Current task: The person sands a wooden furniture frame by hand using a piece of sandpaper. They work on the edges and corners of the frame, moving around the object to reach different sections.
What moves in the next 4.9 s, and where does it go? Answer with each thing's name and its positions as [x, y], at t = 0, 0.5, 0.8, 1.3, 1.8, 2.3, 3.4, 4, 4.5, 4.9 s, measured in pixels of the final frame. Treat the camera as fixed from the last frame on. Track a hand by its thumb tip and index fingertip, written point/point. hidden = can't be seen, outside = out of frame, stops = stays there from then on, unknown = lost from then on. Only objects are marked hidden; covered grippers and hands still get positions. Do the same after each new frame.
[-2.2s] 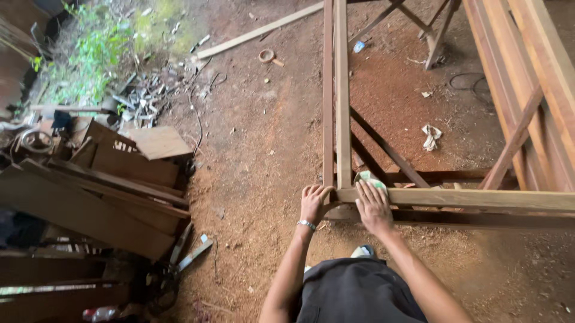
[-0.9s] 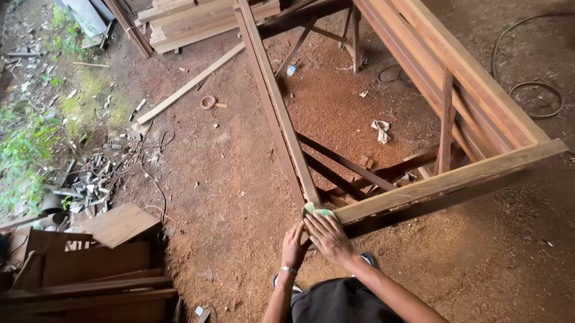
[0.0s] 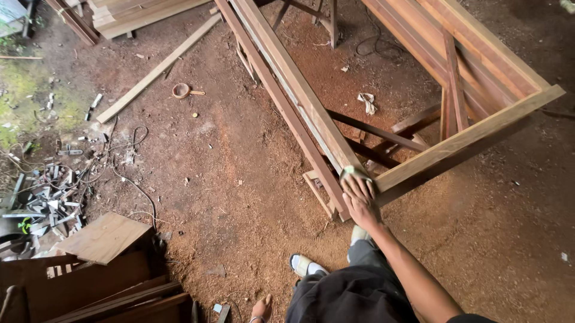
green-backed piece of sandpaper: [356, 177] [357, 179] [363, 177] [350, 157] [345, 145] [348, 151] [358, 153] [344, 159] [351, 161] [344, 163]
left hand: [274, 288]/[271, 295] [287, 246]/[284, 253] [280, 241]/[279, 247] [294, 171]/[292, 165] [326, 125]/[328, 117] [329, 137]/[334, 127] [354, 170]/[366, 155] [344, 179]/[351, 162] [347, 180]/[358, 166] [341, 183]/[351, 169]
right hand: [346, 195]/[344, 180] [350, 194]/[347, 183] [361, 193]/[362, 177] [340, 176]/[341, 158] [332, 161]/[338, 144] [331, 153]/[343, 141] [380, 167]/[396, 167] [376, 154]/[395, 151] [379, 152]/[385, 142] [378, 152]/[386, 143]

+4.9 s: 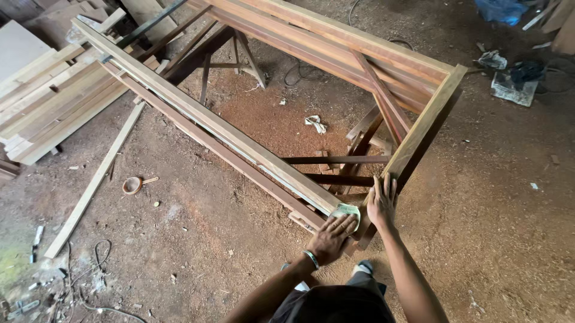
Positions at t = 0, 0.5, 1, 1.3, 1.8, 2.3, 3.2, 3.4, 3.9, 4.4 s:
green-backed piece of sandpaper: [345, 215] [349, 214] [343, 222] [338, 209] [349, 215] [366, 226] [377, 248] [377, 234] [375, 227] [383, 232]
left hand: [352, 239]/[355, 219] [365, 234]/[360, 214] [361, 242]/[354, 222] [359, 220]/[349, 205] [368, 231]/[361, 214] [385, 246]/[378, 225] [399, 263]/[387, 244] [404, 242]/[387, 227] [396, 225]/[377, 217] [405, 235]/[387, 226]
right hand: [372, 188]/[375, 175] [365, 188]/[365, 178] [366, 185]/[367, 185] [368, 187]/[371, 187] [375, 190]/[378, 189] [387, 190]/[391, 191] [396, 190]/[399, 193] [396, 184]/[398, 186] [399, 176]/[399, 175] [402, 178]/[400, 174]

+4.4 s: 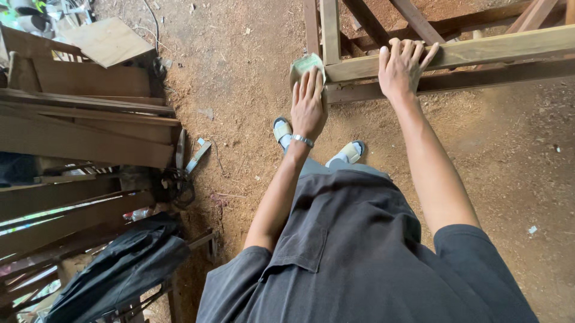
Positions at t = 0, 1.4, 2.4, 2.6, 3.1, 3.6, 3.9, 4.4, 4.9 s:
green-backed piece of sandpaper: [307, 69] [313, 77] [313, 70] [314, 79] [311, 76] [314, 58] [316, 68] [315, 63] [315, 70]
left hand: [323, 90]/[317, 69] [313, 79]/[315, 77] [316, 84]/[318, 89] [316, 91]/[312, 77] [313, 84]/[319, 88] [316, 72]/[310, 62] [320, 78]/[313, 63] [322, 74]/[316, 61] [326, 93]/[321, 69]

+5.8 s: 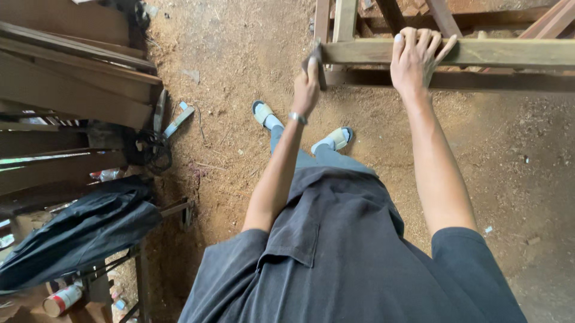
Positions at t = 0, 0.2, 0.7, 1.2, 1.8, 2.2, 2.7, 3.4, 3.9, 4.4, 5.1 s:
green-backed piece of sandpaper: [314, 61] [310, 58] [319, 51] [321, 44] [321, 37] [314, 49] [322, 38] [320, 58] [323, 37] [323, 58] [322, 60]
left hand: [311, 61]/[321, 77] [308, 67]/[314, 85] [318, 82]/[317, 65] [322, 64]/[322, 48] [324, 34]/[320, 51] [309, 47]/[319, 63] [320, 43]/[320, 56] [323, 64]/[323, 52] [327, 51]/[326, 50] [322, 72]/[334, 81] [326, 63]/[335, 84]

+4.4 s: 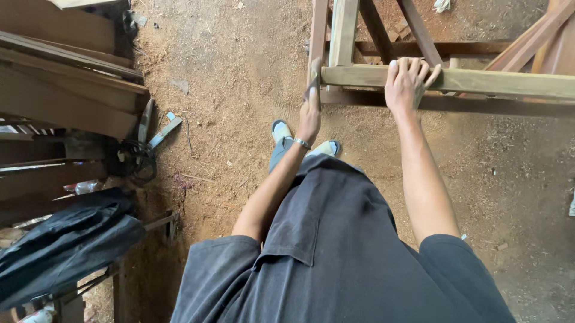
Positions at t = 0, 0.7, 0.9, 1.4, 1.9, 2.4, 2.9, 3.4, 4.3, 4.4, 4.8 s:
green-backed piece of sandpaper: [314, 78] [313, 80] [316, 76] [321, 80] [316, 74] [322, 71] [342, 65] [366, 56] [382, 59] [385, 58] [392, 58]
left hand: [313, 92]/[323, 99] [317, 83]/[325, 102] [326, 90]/[318, 76] [326, 78]/[322, 77] [326, 73]/[318, 68] [338, 77]/[320, 67] [347, 91]/[348, 64] [374, 83]/[373, 59] [333, 94]/[335, 69] [331, 88]/[335, 62] [344, 89]/[336, 58]
right hand: [394, 62]/[398, 65] [394, 67]/[398, 65] [392, 66]/[398, 63] [390, 70]/[390, 75] [392, 72]/[393, 71] [393, 68]/[394, 70] [398, 66]/[398, 66] [398, 61]/[396, 60] [370, 85]/[372, 56] [371, 77]/[376, 52] [381, 82]/[381, 58]

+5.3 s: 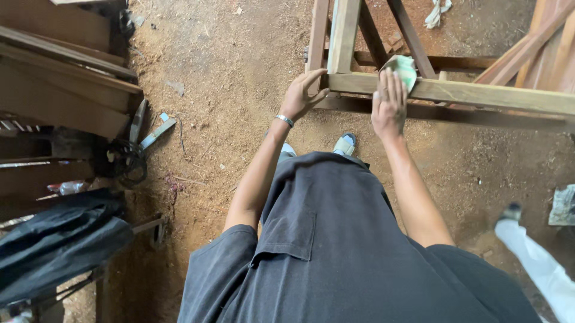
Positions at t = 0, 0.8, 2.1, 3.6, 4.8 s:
green-backed piece of sandpaper: [399, 73] [375, 67] [442, 61] [543, 43] [501, 63]
left hand: [329, 91]/[325, 69] [335, 92]/[340, 54] [345, 80]/[332, 53] [344, 69]/[336, 42] [339, 78]/[320, 49]
right hand: [377, 90]/[384, 70] [361, 94]/[361, 74] [423, 61]/[418, 61] [506, 55]/[519, 37] [485, 63]/[479, 62]

